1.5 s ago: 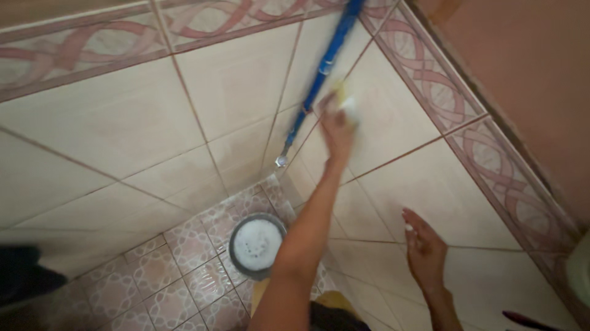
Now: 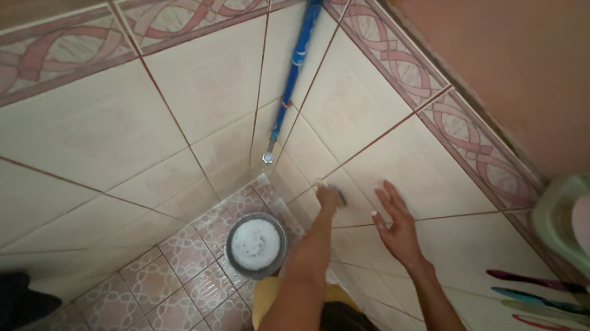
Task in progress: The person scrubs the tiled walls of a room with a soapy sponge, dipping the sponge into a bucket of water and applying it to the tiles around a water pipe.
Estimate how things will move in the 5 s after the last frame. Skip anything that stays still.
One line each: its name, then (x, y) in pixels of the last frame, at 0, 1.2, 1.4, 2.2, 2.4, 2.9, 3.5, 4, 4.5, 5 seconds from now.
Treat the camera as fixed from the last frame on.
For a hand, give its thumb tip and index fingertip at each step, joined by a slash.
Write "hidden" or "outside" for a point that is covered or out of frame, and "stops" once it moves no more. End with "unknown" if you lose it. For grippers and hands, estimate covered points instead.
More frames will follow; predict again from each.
yellow and blue sponge: (332, 193) (355, 204) (366, 199) (391, 152) (426, 139) (425, 145) (453, 208) (465, 242) (439, 207) (439, 173)
left hand: (322, 162)/(314, 154) (354, 196)/(344, 186) (365, 199)/(355, 190) (386, 158)/(378, 142) (420, 147)/(415, 128) (423, 156)/(417, 136) (444, 212)/(449, 197) (452, 246)/(458, 231) (429, 214)/(432, 199) (433, 179)/(435, 163)
right hand: (374, 212)/(377, 187) (396, 238)/(395, 216) (407, 251)/(407, 231) (421, 275)/(420, 257) (419, 275)/(417, 256) (421, 278)/(417, 260) (411, 271)/(408, 255) (412, 271)/(407, 257) (414, 275)/(406, 262) (414, 275)/(405, 262)

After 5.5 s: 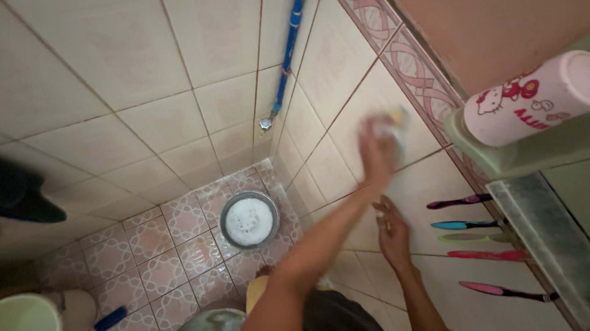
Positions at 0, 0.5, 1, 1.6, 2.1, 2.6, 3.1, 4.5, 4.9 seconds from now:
yellow and blue sponge: (395, 131) (386, 164) (372, 132) (362, 118) (423, 143) (366, 181) (409, 153) (359, 182) (343, 136)
left hand: (385, 134)/(380, 116) (376, 165)/(379, 153) (365, 136)/(363, 126) (358, 123)/(355, 112) (421, 156)/(417, 142) (369, 185)/(365, 173) (413, 158)/(408, 142) (350, 179)/(349, 167) (336, 135)/(335, 129)

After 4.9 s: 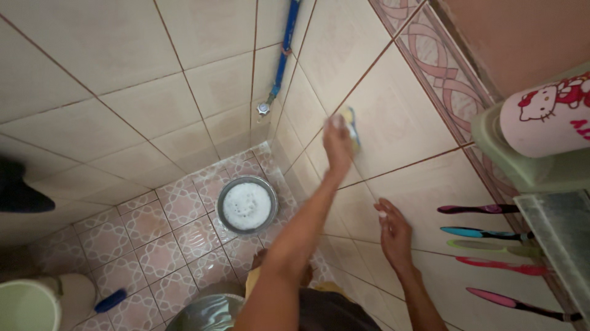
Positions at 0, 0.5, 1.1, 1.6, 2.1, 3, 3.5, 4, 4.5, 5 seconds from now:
yellow and blue sponge: (350, 128) (360, 98) (327, 120) (366, 173) (353, 157) (324, 111) (355, 163) (326, 116) (302, 80) (346, 147)
left hand: (344, 126)/(342, 120) (357, 107)/(352, 94) (329, 122)/(327, 124) (360, 168)/(352, 157) (351, 158)/(345, 154) (324, 113)/(321, 108) (352, 170)/(344, 156) (322, 117)/(318, 108) (302, 82)/(300, 83) (344, 152)/(335, 141)
right hand: (383, 214)/(378, 204) (382, 216)/(376, 208) (387, 221)/(383, 213) (388, 220)/(384, 210) (387, 218)/(383, 209) (387, 220)/(383, 210) (370, 200)/(369, 185) (362, 193)/(364, 177) (360, 187)/(364, 174) (354, 178)/(357, 167)

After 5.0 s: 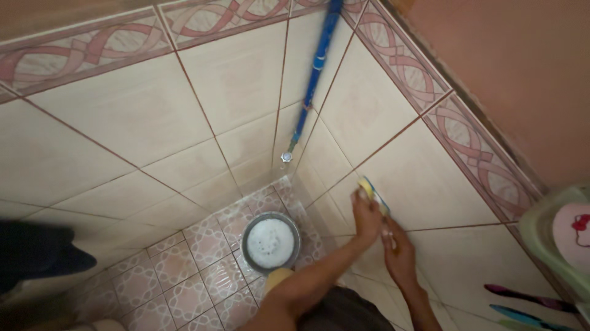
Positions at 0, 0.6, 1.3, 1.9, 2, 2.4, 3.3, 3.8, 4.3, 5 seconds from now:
yellow and blue sponge: (372, 194) (323, 123) (358, 176) (324, 125) (320, 123) (312, 125) (349, 8) (329, 83) (319, 146) (314, 134)
left hand: (370, 199)/(360, 187) (324, 128)/(321, 122) (355, 181)/(350, 172) (323, 132)/(317, 120) (320, 131)/(315, 119) (312, 130)/(310, 125) (351, 12)/outside (327, 94)/(321, 76) (318, 143)/(314, 134) (317, 139)/(313, 126)
right hand: (385, 232)/(387, 218) (387, 233)/(390, 219) (385, 234)/(388, 219) (392, 240)/(395, 224) (393, 240)/(396, 226) (393, 240)/(396, 227) (388, 238)/(391, 224) stops

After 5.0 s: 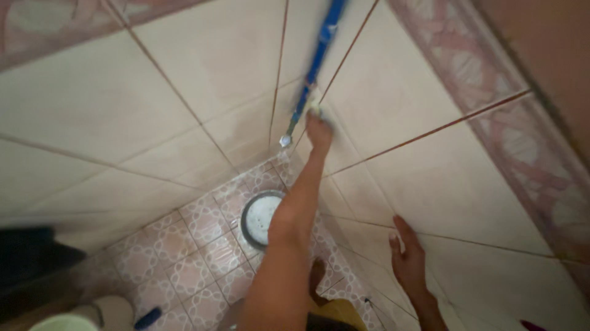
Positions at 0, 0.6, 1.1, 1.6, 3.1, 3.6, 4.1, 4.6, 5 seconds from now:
yellow and blue sponge: (318, 114) (328, 87) (314, 119) (315, 134) (327, 113) (337, 75) (318, 125) (321, 132) (349, 52)
left hand: (321, 120)/(317, 105) (331, 100)/(321, 82) (315, 130)/(308, 116) (315, 142)/(310, 129) (341, 115)/(335, 108) (347, 87)/(341, 78) (322, 131)/(322, 132) (323, 132)/(322, 133) (357, 56)/(350, 56)
right hand: (393, 235)/(397, 219) (368, 221)/(369, 206) (336, 195)/(334, 181) (337, 186)/(337, 171) (344, 174)/(336, 160) (349, 181)/(341, 165) (345, 183)/(339, 168) (342, 195)/(337, 183) (341, 198)/(337, 187)

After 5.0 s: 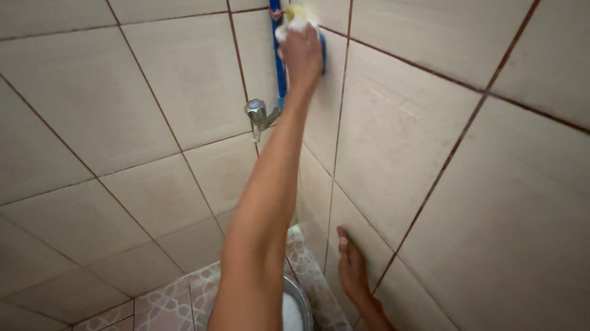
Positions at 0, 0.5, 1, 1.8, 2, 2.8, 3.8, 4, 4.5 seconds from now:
yellow and blue sponge: (304, 33) (349, 52) (314, 27) (336, 52) (358, 64) (335, 191) (338, 178) (332, 179) (303, 148)
left hand: (310, 31)/(310, 44) (342, 49)/(334, 35) (311, 32)/(301, 25) (331, 46)/(328, 32) (351, 56)/(348, 43) (333, 183)/(332, 179) (336, 172)/(333, 169) (331, 179)/(329, 172) (301, 145)/(298, 141)
right hand: (344, 239)/(340, 231) (342, 242)/(338, 233) (345, 244)/(341, 234) (342, 246)/(339, 235) stops

